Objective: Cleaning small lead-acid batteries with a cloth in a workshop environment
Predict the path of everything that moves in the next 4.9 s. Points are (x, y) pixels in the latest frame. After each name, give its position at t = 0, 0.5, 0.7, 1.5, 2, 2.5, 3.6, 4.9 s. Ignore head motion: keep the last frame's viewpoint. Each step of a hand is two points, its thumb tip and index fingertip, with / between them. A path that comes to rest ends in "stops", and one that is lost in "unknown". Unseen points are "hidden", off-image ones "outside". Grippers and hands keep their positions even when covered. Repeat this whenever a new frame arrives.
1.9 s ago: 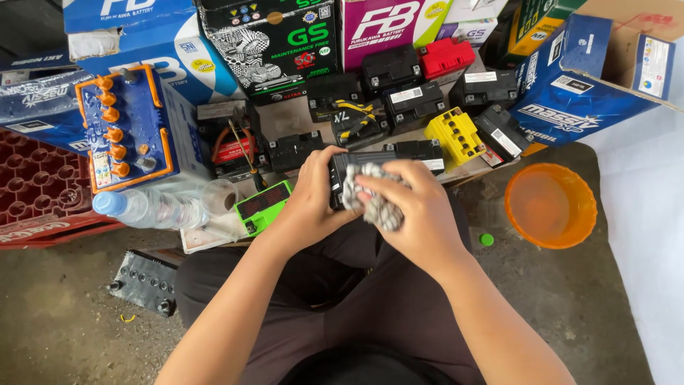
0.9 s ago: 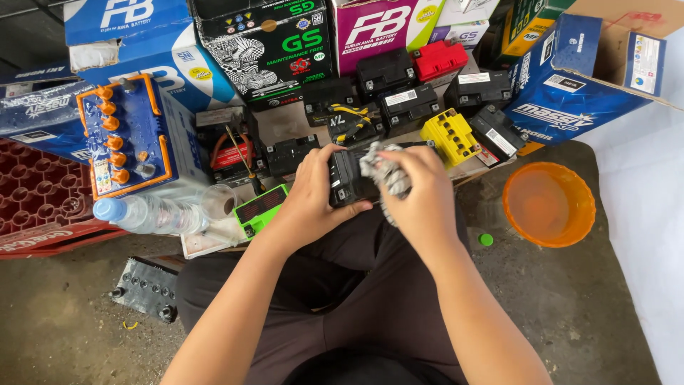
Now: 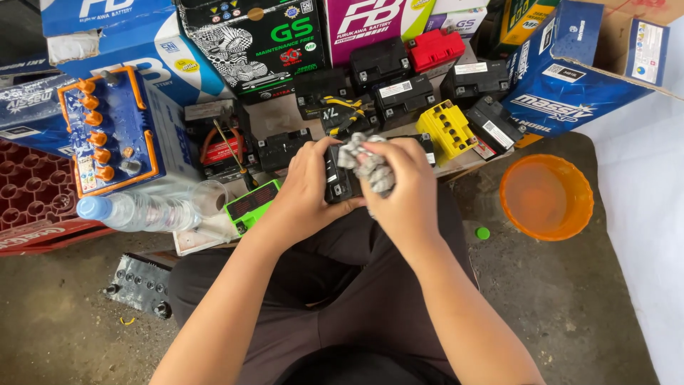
small black battery with white print: (348, 171) (354, 171) (357, 170) (358, 169) (361, 168) (364, 167) (359, 170) (355, 160)
grey-white checked cloth: (367, 166) (370, 163) (392, 162) (380, 172) (394, 189) (398, 163) (392, 169) (405, 189)
left hand: (364, 207)/(340, 140) (368, 208)/(346, 140) (366, 206)/(345, 138) (369, 208)/(353, 138) (370, 207)/(354, 136) (373, 203)/(354, 135) (371, 205)/(354, 136) (371, 194)/(345, 128)
right hand: (364, 171)/(365, 149) (360, 163)/(365, 149) (392, 162)/(394, 147) (375, 174)/(375, 152) (388, 184)/(381, 162) (397, 147)/(396, 132) (390, 156)/(391, 141) (408, 172)/(407, 158)

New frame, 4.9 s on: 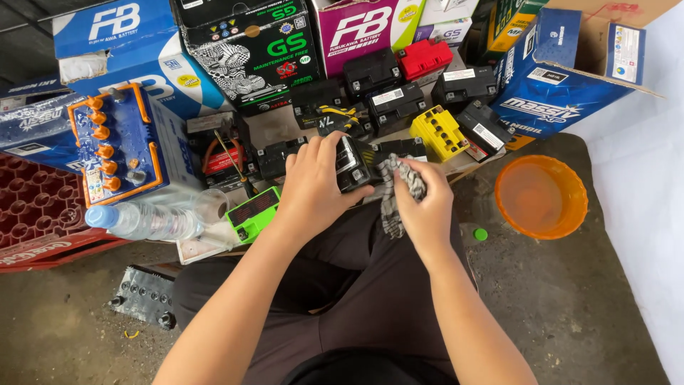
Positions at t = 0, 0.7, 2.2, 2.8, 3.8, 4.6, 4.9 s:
small black battery with white print: (351, 164) (356, 172) (335, 176) (328, 176) stops
grey-white checked cloth: (400, 190) (379, 225) (376, 208) (366, 220) (355, 230) (363, 221) (362, 216)
left hand: (367, 196)/(340, 134) (363, 193)/(353, 124) (337, 164)/(305, 129) (332, 163)/(299, 137) (329, 162)/(302, 138) (327, 158)/(299, 136) (330, 156)/(298, 136)
right hand: (402, 173)/(400, 160) (382, 209)/(384, 197) (358, 207)/(376, 188) (361, 211)/(360, 207) (345, 221)/(345, 219) (353, 214)/(360, 210) (358, 204)/(367, 199)

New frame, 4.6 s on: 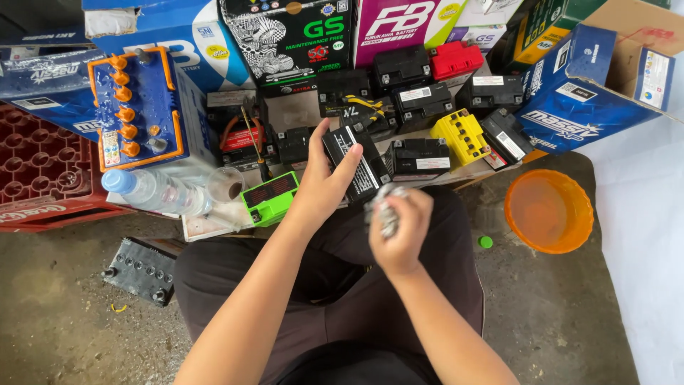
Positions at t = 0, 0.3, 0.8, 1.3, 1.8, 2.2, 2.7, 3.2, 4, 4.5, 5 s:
grey-white checked cloth: (385, 211) (383, 206) (371, 222) (372, 224) (377, 227) (375, 227) (380, 212) (369, 206) (363, 221) (339, 131) (333, 170)
left hand: (360, 143)/(328, 118) (363, 141)/(326, 118) (363, 144)/(334, 121) (357, 151)/(323, 113) (372, 179)/(344, 113) (374, 182)/(340, 111) (357, 169)/(324, 126) (357, 168)/(328, 127) (355, 170)/(328, 128) (364, 214)/(312, 137) (356, 214)/(321, 145)
right hand: (375, 203)/(384, 199) (380, 193)/(390, 190) (369, 211)/(366, 190) (370, 222)/(367, 193) (372, 228)/(380, 194) (367, 226)/(380, 194) (385, 201)/(401, 195) (358, 199)/(358, 186) (358, 219)/(349, 194) (334, 128)/(321, 97) (337, 180)/(324, 158)

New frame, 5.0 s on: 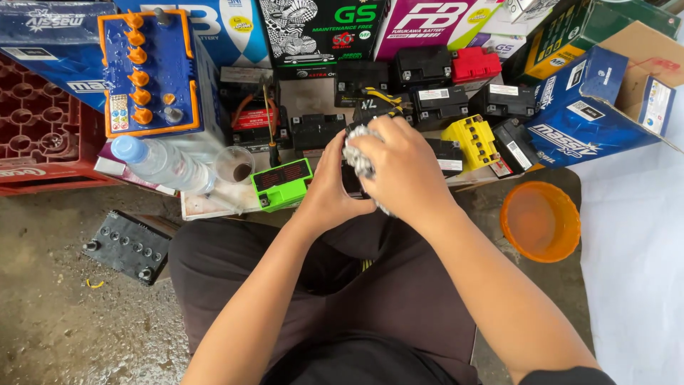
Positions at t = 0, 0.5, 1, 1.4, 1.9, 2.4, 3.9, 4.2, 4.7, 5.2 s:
grey-white checked cloth: (361, 158) (368, 173) (377, 209) (308, 171) (348, 193) (355, 194) (345, 169) (351, 174) (361, 192) (359, 202)
left hand: (374, 205)/(345, 132) (375, 207)/(345, 134) (345, 243)/(324, 157) (316, 180)/(302, 153) (353, 199)/(352, 180) (358, 202)/(358, 191) (347, 176)/(352, 155) (353, 183)/(360, 160) (362, 196)/(369, 177) (361, 207)/(365, 186)
right hand: (363, 169)/(355, 145) (372, 186)/(361, 156) (384, 183)/(384, 151) (391, 142)/(377, 114) (340, 122)/(362, 110) (341, 106)/(353, 112) (344, 107)/(352, 95) (339, 110)/(349, 96) stops

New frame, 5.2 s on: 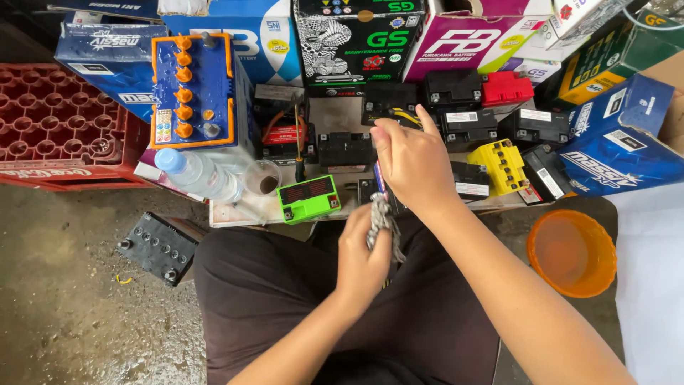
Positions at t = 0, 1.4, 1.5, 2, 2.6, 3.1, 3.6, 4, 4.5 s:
grey-white checked cloth: (384, 225) (369, 169) (367, 166) (368, 167) (368, 165) (368, 181) (382, 256) (380, 281) (427, 256)
left hand: (385, 229)/(390, 209) (374, 185)/(375, 157) (371, 179)/(371, 156) (372, 181)/(373, 152) (371, 179)/(372, 155) (373, 193)/(374, 166) (384, 259)/(390, 235) (363, 258)/(392, 246) (408, 280)/(409, 232)
right hand: (374, 132)/(381, 126) (377, 130)/(379, 121) (376, 130)/(380, 120) (373, 131)/(377, 122) (376, 128)/(379, 123) (375, 127)/(380, 125) (371, 127)/(380, 116) (393, 294)/(388, 236) (424, 254)/(446, 238)

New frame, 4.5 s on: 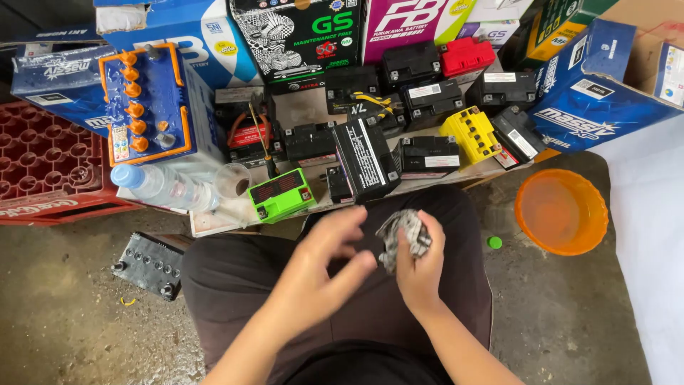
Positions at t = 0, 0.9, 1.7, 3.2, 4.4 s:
grey-white checked cloth: (403, 237) (384, 207) (391, 197) (389, 198) (425, 173)
left hand: (368, 264)/(365, 216) (360, 126)/(355, 116) (363, 124)/(354, 116) (360, 125)/(352, 118) (386, 214)/(318, 125)
right hand: (400, 236)/(420, 216) (370, 199)/(380, 198) (378, 190)/(387, 187) (380, 188)/(393, 186) (414, 162)/(452, 144)

